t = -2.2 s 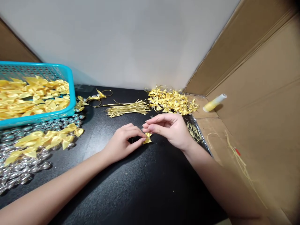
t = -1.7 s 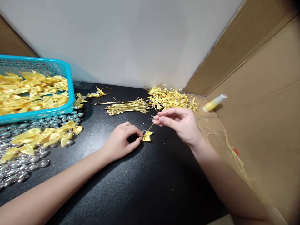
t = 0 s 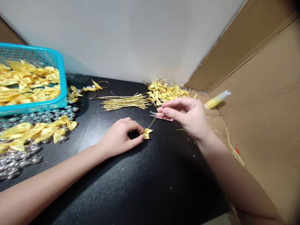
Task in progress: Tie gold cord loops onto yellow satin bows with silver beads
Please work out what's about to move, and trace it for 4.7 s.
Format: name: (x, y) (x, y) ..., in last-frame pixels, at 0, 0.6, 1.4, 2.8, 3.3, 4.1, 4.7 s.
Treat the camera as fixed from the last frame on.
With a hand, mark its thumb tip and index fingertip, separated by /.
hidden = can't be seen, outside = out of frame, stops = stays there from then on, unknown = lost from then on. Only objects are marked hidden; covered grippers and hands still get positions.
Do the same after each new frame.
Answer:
yellow satin bow with silver bead: (147, 134) (150, 138) (148, 141) (150, 143) (150, 145) (154, 149) (156, 148)
gold cord: (152, 123) (152, 124) (136, 123) (143, 124) (143, 125) stops
left hand: (144, 136)/(144, 135) (147, 136)/(145, 140) (149, 135)/(149, 139) (148, 138)/(148, 142) (151, 147)/(148, 145) (157, 155)/(151, 147) (153, 151)/(151, 149)
right hand: (161, 110)/(162, 108) (164, 106)/(165, 103) (155, 138)/(153, 141) (150, 133)/(149, 138) (150, 135)/(148, 139) (151, 136)/(150, 140) (153, 135)/(153, 140)

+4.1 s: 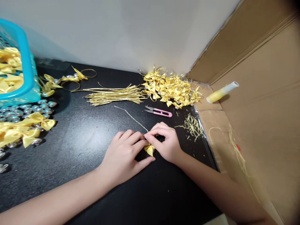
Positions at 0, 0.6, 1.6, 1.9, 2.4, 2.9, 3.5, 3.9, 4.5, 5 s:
gold cord: (138, 122) (140, 124) (152, 129) (153, 130) (153, 132) (154, 133) (154, 134) (152, 136) (155, 130) (152, 130)
left hand: (153, 156)/(147, 146) (149, 151)/(147, 149) (147, 153)/(149, 151) (147, 148)/(149, 147) (150, 145)/(150, 148) (147, 146)/(146, 150) (147, 146)/(146, 150) (147, 145)/(145, 149) (151, 147)/(148, 153) (149, 145)/(145, 152)
right hand: (146, 135)/(146, 140) (149, 134)/(149, 140) (154, 126)/(154, 130) (152, 128)/(152, 131) (152, 130)/(153, 132) (155, 126)/(155, 130) (158, 128)/(156, 131) (161, 123)/(160, 126) (154, 148)/(153, 149) (150, 146)/(151, 151)

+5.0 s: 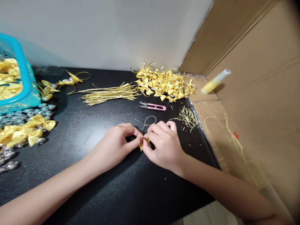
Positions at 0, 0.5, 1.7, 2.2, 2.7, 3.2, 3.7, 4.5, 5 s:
yellow satin bow with silver bead: (144, 144) (117, 133) stops
gold cord: (146, 123) (120, 125) (120, 125) (118, 124) stops
left hand: (143, 138)/(141, 144) (118, 127)/(118, 133) (118, 129)/(119, 135) (118, 129)/(118, 135) (117, 129)/(117, 136) (117, 131)/(117, 136) stops
right hand: (144, 139)/(147, 143) (121, 126)/(124, 131) (121, 129)/(123, 133) stops

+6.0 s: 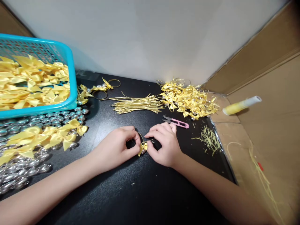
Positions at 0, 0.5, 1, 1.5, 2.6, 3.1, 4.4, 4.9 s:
yellow satin bow with silver bead: (142, 148) (143, 148) (142, 149) (144, 150) (143, 153) (143, 153) (145, 160) (144, 161)
gold cord: (142, 138) (142, 138) (141, 143) (142, 137) (141, 140) (141, 135) (145, 149) (147, 149)
left hand: (139, 145)/(138, 149) (138, 145)/(139, 146) (143, 145)/(142, 144) (141, 144)/(141, 148) (137, 163)/(141, 148) (141, 166)/(147, 148) (142, 163)/(147, 162) (140, 164)/(147, 162)
right hand: (149, 142)/(147, 141) (148, 139)/(148, 143) (146, 143)/(148, 147) (146, 141)/(146, 146) (147, 141)/(146, 146) (147, 141)/(146, 146) (144, 142)/(152, 150) (147, 140)/(156, 149)

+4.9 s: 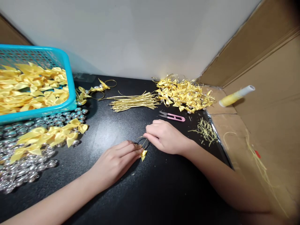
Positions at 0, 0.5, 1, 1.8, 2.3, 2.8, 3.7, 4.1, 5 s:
yellow satin bow with silver bead: (142, 154) (140, 151) (140, 152) (140, 152) (140, 152) (139, 152) (136, 154) stops
left hand: (139, 156)/(145, 154) (136, 155)/(144, 153) (135, 154)/(138, 155) (137, 155)/(143, 152) (137, 155)/(142, 152) (137, 156)/(141, 152) (137, 148)/(136, 140) (137, 151)/(138, 140) (137, 148)/(136, 140)
right hand: (144, 134)/(153, 142) (147, 131)/(159, 136) (146, 134)/(159, 138) (146, 132)/(157, 138) (146, 132)/(158, 137) (146, 132)/(159, 137) (143, 134)/(156, 139) (144, 132)/(156, 137) (147, 129)/(160, 135)

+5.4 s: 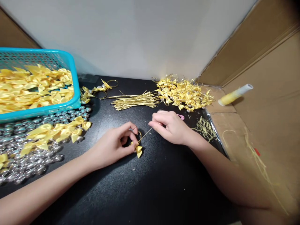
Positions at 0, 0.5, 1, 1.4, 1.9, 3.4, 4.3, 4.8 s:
yellow satin bow with silver bead: (137, 149) (133, 137) (133, 137) (133, 139) (135, 141) (137, 153) (134, 161) (137, 164)
gold cord: (145, 135) (155, 138) (161, 147) (161, 147) (160, 152) (151, 139) (149, 139) (148, 140)
pink thread snips: (178, 116) (178, 116) (170, 116) (168, 116) (161, 117) (155, 132) (150, 159) (152, 158)
left hand: (136, 144)/(136, 138) (132, 134)/(130, 131) (132, 133)/(131, 133) (133, 137)/(137, 136) (133, 137)/(138, 138) (143, 142)/(145, 144) (139, 151)/(141, 155) (141, 155)/(138, 157)
right hand: (150, 123)/(163, 129) (178, 148)/(191, 155) (172, 120)/(171, 116) (167, 118)/(167, 117) (161, 121)/(160, 119) (159, 135)/(153, 137) (148, 156)/(149, 158) (147, 156)/(148, 155)

